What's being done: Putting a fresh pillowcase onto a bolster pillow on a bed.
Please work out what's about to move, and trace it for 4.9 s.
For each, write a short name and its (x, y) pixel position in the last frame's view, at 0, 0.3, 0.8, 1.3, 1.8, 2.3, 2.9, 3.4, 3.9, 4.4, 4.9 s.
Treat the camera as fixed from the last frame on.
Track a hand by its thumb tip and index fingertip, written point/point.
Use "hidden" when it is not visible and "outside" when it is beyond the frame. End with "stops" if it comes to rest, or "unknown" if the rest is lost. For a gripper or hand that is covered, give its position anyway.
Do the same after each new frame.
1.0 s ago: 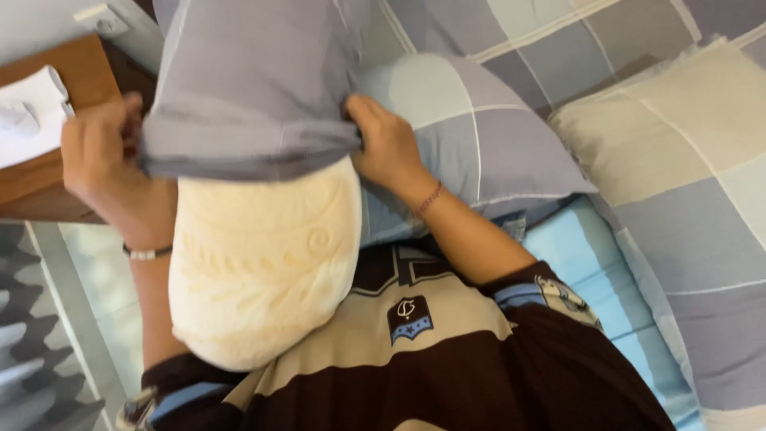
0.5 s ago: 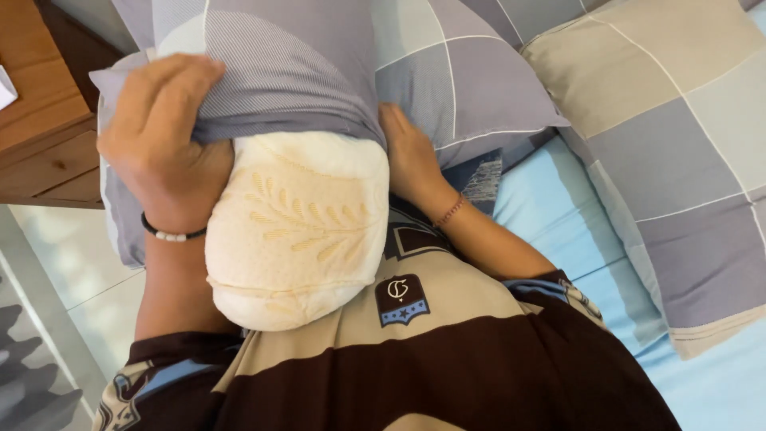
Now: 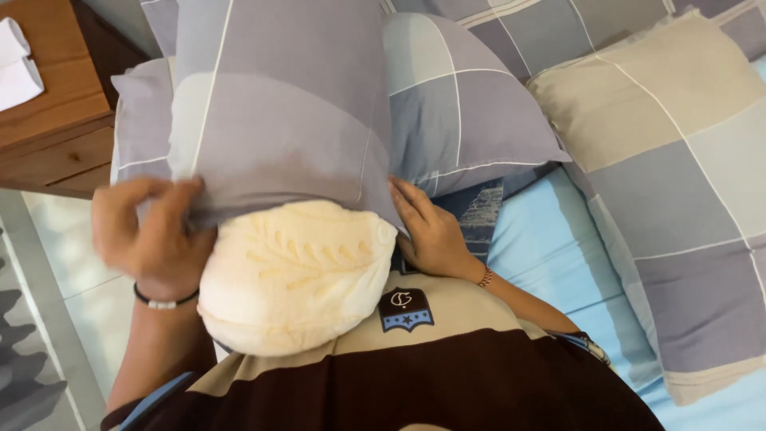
cream bolster pillow: (297, 263) (357, 234) (492, 169) (487, 231) (512, 286) (488, 301) (442, 300) (322, 168) (274, 185) (337, 256) (437, 240)
grey checked bolster pillowcase: (285, 108) (321, 66) (495, 81) (483, 88) (491, 99) (500, 135) (436, 136) (278, 27) (281, 28) (292, 66) (378, 59)
left hand: (197, 202)/(190, 183) (298, 141)/(323, 120) (651, 193)/(642, 194) (432, 173)/(461, 150) (520, 241)/(537, 230) (428, 262)/(444, 255) (363, 284)/(369, 272) (254, 234)/(249, 209) (238, 101)/(235, 80) (335, 189)/(335, 163) (407, 252)/(434, 206)
right hand: (399, 232)/(391, 187) (422, 217)/(435, 177) (464, 309)/(474, 284) (461, 294)/(468, 290) (553, 160)/(559, 143) (580, 267)/(583, 269) (496, 254)/(504, 259) (390, 222)/(379, 160) (321, 291)/(287, 235) (373, 211)/(389, 205) (463, 224)/(470, 183)

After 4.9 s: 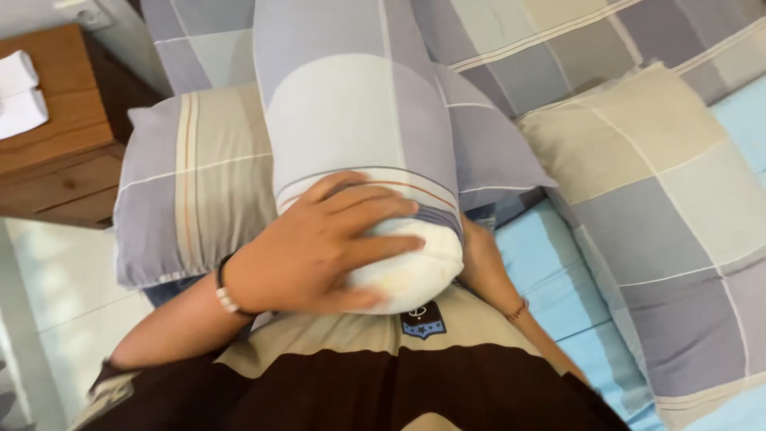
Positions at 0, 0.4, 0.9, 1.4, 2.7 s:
cream bolster pillow: (413, 263) (497, 269) (499, 265) (495, 227) (531, 165)
grey checked bolster pillowcase: (353, 102) (468, 106) (491, 116) (486, 135) (463, 76)
left hand: (387, 276)/(410, 233) (563, 246)/(587, 223) (606, 260)/(612, 240) (441, 207)/(437, 190) (398, 176)/(421, 153)
right hand: (435, 247)/(440, 209) (468, 290)/(457, 257) (552, 340)/(540, 311) (458, 282)/(471, 257) (413, 203)/(408, 185)

